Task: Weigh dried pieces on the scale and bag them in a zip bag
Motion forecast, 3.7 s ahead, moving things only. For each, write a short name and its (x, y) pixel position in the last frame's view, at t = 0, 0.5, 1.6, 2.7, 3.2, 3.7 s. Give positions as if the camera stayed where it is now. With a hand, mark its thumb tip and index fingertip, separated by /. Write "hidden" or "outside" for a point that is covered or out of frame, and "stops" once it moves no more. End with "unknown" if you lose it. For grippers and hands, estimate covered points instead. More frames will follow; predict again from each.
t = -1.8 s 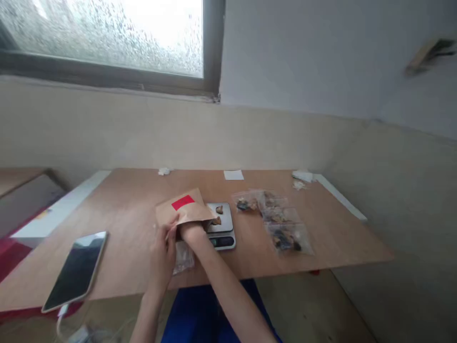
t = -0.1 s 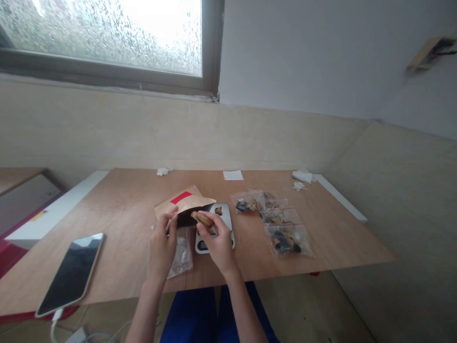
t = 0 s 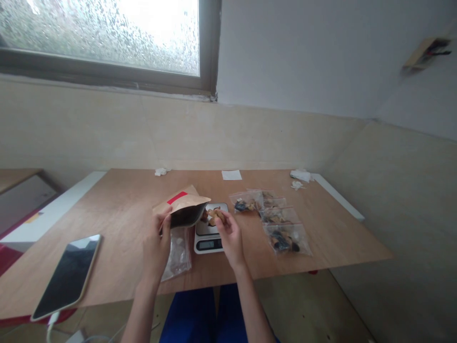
left hand: (171, 217)/(173, 218) (169, 220)/(171, 219) (170, 220)/(172, 216) (172, 224)/(174, 222) (171, 230)/(174, 228) (171, 229)/(175, 227)
right hand: (218, 218)/(216, 212) (221, 219)/(221, 214) (223, 220)/(224, 221) (187, 231)/(176, 230) unknown

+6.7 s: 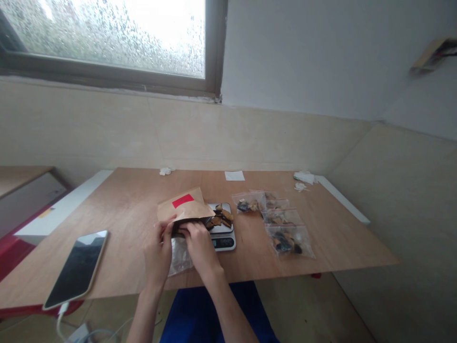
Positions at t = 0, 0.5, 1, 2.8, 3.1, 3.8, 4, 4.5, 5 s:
brown paper pouch with red label: (184, 210) (183, 208) (183, 208) (188, 208) (188, 208) (177, 185) (175, 182) stops
clear zip bag with red seal: (179, 254) (179, 254) (179, 254) (179, 254) (179, 254) (179, 254) (179, 254) (179, 254) (174, 243)
left hand: (171, 225)/(175, 221) (165, 222)/(168, 219) (166, 222)/(170, 219) (179, 223)/(182, 221) (179, 223)/(182, 221) (151, 183)/(147, 179) (155, 188)/(143, 183) (173, 228)/(171, 222) (191, 241)/(190, 235)
right hand: (185, 229)/(174, 227) (220, 230)/(216, 230) (222, 228)/(218, 226) (174, 216)/(174, 214) (179, 219)/(176, 216) (216, 233)/(208, 233) (215, 231)/(207, 231) (226, 238)/(215, 228) (234, 243)/(223, 241)

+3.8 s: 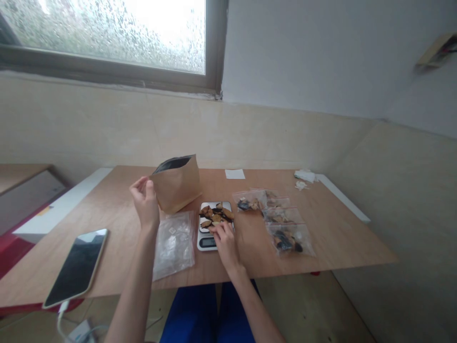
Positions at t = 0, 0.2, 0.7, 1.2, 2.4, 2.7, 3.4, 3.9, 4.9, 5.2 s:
clear zip bag with red seal: (174, 245) (174, 245) (174, 245) (173, 242) (176, 233) (183, 235) (186, 221) stops
left hand: (149, 182)/(145, 178) (153, 186)/(141, 181) (172, 227)/(170, 221) (190, 240)/(189, 234) (177, 235)/(177, 237) (170, 228)/(168, 235) (175, 206)/(176, 213) (176, 209)/(178, 215) (170, 213)/(173, 217) (171, 214)/(172, 220)
right hand: (216, 231)/(208, 232) (215, 229)/(207, 230) (226, 237)/(215, 227) (234, 241)/(223, 240) (183, 234)/(188, 231) (199, 221)/(202, 229) (225, 224)/(223, 209) (227, 216)/(224, 211) (211, 225)/(216, 213) (216, 222)/(213, 218)

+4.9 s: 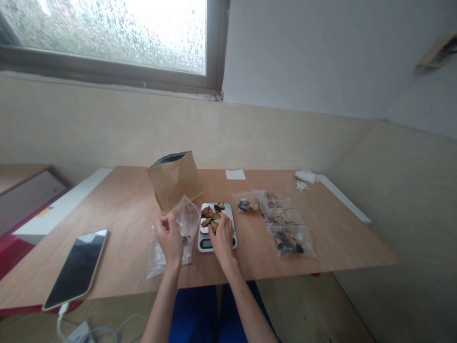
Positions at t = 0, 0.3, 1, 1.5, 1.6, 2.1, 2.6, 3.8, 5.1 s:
bunch of brown dried pieces: (213, 217) (212, 216) (212, 213) (209, 214) (209, 215) (208, 217) (211, 205) (184, 232) (195, 230)
left hand: (172, 214)/(174, 218) (173, 215)/(174, 220) (180, 215)/(183, 220) (175, 216)/(178, 220) (173, 216)/(175, 219) (168, 217)/(170, 221) (173, 216)/(175, 220) (170, 219)/(172, 224) (178, 220)/(180, 225)
right hand: (213, 226)/(217, 214) (218, 223)/(215, 218) (213, 203)/(210, 200) (211, 205)/(206, 201) (206, 212)/(205, 203) (203, 222)/(204, 213) (205, 207)/(208, 198) (210, 220)/(217, 201) (187, 228)/(187, 221)

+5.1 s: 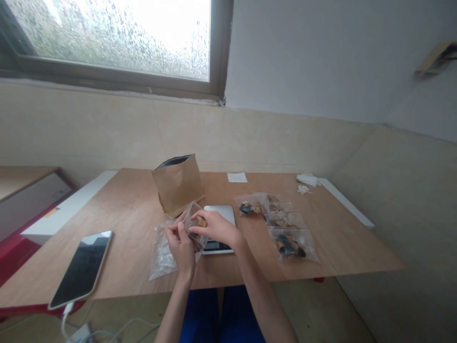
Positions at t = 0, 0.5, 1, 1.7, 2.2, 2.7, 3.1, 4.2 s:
clear zip bag with red seal: (193, 230) (195, 234) (191, 230) (216, 235) (221, 237) stops
bunch of brown dried pieces: (197, 232) (198, 237) (194, 231) (216, 239) (220, 242) stops
left hand: (181, 222)/(182, 227) (180, 223)/(182, 225) (176, 224)/(183, 219) (194, 221)/(193, 218) (194, 223)/(198, 221) (194, 222)/(195, 223) (194, 220)/(197, 221) (202, 224)/(201, 226)
right hand: (190, 230)/(189, 223) (193, 215)/(190, 205) (187, 246)/(197, 215) (240, 219)/(227, 218) (253, 219)/(243, 220) (252, 219)/(243, 223) stops

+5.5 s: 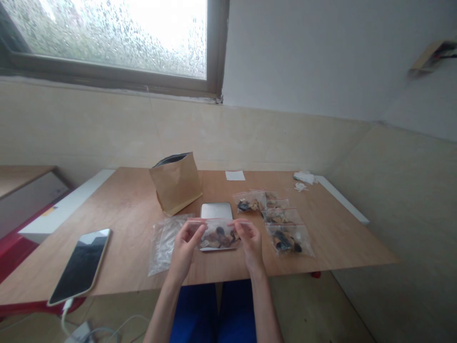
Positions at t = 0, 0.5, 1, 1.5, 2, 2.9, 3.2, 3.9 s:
bunch of brown dried pieces: (218, 236) (218, 237) (217, 242) (217, 243) (216, 242) (215, 242) (215, 242) (211, 245)
left hand: (203, 225)/(205, 223) (206, 224)/(207, 225) (207, 230)/(207, 231) (211, 230)/(211, 234) (211, 229)/(210, 232) (213, 230)/(214, 232) (213, 230)/(212, 231) (201, 220)/(206, 235)
right hand: (236, 222)/(233, 224) (231, 224)/(229, 226) (232, 223)/(231, 225) (225, 228)/(225, 230) (224, 228)/(224, 229) (217, 229)/(216, 228) (216, 229)/(215, 230) (230, 220)/(217, 226)

